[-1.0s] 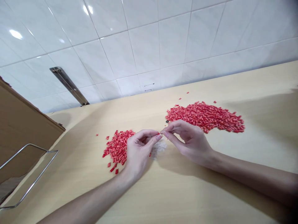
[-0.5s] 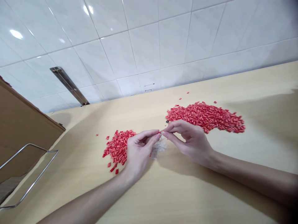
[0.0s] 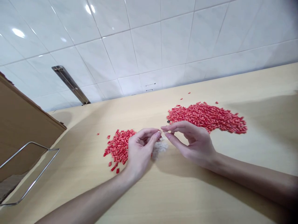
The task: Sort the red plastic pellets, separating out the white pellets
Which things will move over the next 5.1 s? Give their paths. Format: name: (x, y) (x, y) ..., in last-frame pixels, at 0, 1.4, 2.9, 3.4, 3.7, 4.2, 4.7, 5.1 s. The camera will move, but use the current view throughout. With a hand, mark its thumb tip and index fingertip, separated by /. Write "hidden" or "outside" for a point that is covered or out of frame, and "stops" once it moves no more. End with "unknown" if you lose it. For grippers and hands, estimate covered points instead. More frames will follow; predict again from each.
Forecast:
left hand: (161, 133)/(161, 131) (163, 134)/(162, 132) (165, 135)/(164, 134) (165, 135)/(164, 134) (161, 133)/(158, 125) (161, 133)/(162, 130) (144, 126)/(146, 123) (142, 126)/(146, 125)
right hand: (168, 137)/(166, 131) (168, 135)/(172, 133) (167, 136)/(174, 136) (167, 137)/(175, 137) (168, 131)/(176, 130) (163, 136)/(160, 125) (169, 125)/(175, 124) (160, 169)/(152, 167)

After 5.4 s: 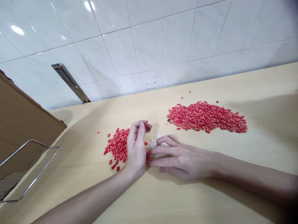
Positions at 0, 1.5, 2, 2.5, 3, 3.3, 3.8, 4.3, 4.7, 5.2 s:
small red plastic pellet: hidden hidden hidden (164, 132) (153, 126) (152, 128) (152, 128) (154, 126) (153, 128) (155, 129)
left hand: (143, 124)/(148, 124) (144, 124)/(149, 125) (145, 125)/(150, 125) (166, 136)/(165, 132) (154, 127)/(153, 126) (150, 124)/(152, 127) (151, 125)/(152, 127) (154, 126)/(153, 127) (154, 127)/(154, 123) (158, 130)/(156, 127)
right hand: (161, 170)/(150, 167) (161, 174)/(153, 174) (161, 163)/(155, 167) (165, 133)/(169, 130) (161, 153)/(156, 134) (173, 149)/(158, 136) (172, 144)/(157, 134) (162, 145)/(156, 131) (165, 141)/(159, 142) (164, 138)/(162, 139)

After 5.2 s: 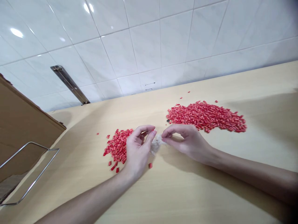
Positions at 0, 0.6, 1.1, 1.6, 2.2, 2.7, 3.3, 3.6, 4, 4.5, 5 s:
small red plastic pellet: (154, 130) (155, 130) (154, 129) (156, 130) (159, 131) (161, 132) (162, 132) stops
left hand: (157, 131)/(155, 128) (158, 132)/(156, 128) (158, 130)/(154, 125) (159, 131)/(157, 126) (162, 133)/(161, 129) (164, 136)/(162, 130) (164, 137)/(164, 132) (164, 136)/(163, 131) (165, 136)/(163, 132) stops
right hand: (164, 139)/(162, 140) (162, 139)/(162, 139) (164, 137)/(162, 138) (165, 134)/(161, 128) (164, 136)/(164, 130) (164, 136)/(165, 129) (166, 135)/(166, 130) (166, 134)/(165, 129) (166, 135)/(166, 130) stops

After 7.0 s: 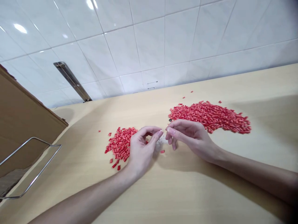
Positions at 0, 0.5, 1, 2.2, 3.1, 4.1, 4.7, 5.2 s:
small red plastic pellet: (162, 152) (162, 152) hidden hidden (170, 141) hidden hidden (156, 128)
left hand: (162, 131)/(162, 131) (156, 127)/(155, 125) (155, 127)/(154, 125) (156, 127)/(155, 125) (176, 148)/(171, 140) (160, 128)/(157, 128) stops
right hand: (171, 132)/(168, 133) (166, 147)/(163, 149) (163, 168)/(161, 171) (161, 146)/(173, 147) (166, 142)/(176, 147) (176, 133)/(168, 136) (165, 142)/(160, 137) (168, 137)/(162, 139)

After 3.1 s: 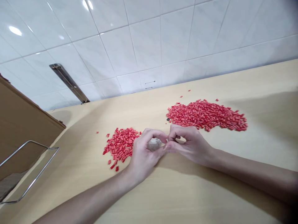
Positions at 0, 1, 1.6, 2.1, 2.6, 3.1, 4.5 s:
small red plastic pellet: (167, 141) hidden hidden (153, 128) (152, 128) (153, 129) (159, 129)
left hand: (173, 148)/(168, 140) (157, 129)/(154, 128) (157, 129)/(155, 127) (158, 130)/(153, 126) (158, 129)/(154, 126) (158, 130)/(155, 128) (161, 131)/(160, 126)
right hand: (163, 143)/(173, 147) (172, 133)/(164, 136) (163, 142)/(157, 138) (165, 137)/(159, 139) (166, 134)/(164, 133) (165, 137)/(161, 137) (165, 134)/(163, 131)

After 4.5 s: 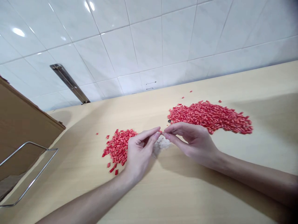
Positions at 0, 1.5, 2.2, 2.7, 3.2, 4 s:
left hand: (162, 134)/(162, 128) (161, 133)/(162, 130) (162, 133)/(163, 130) (162, 133)/(163, 130) (163, 134)/(164, 133) (166, 136)/(166, 135)

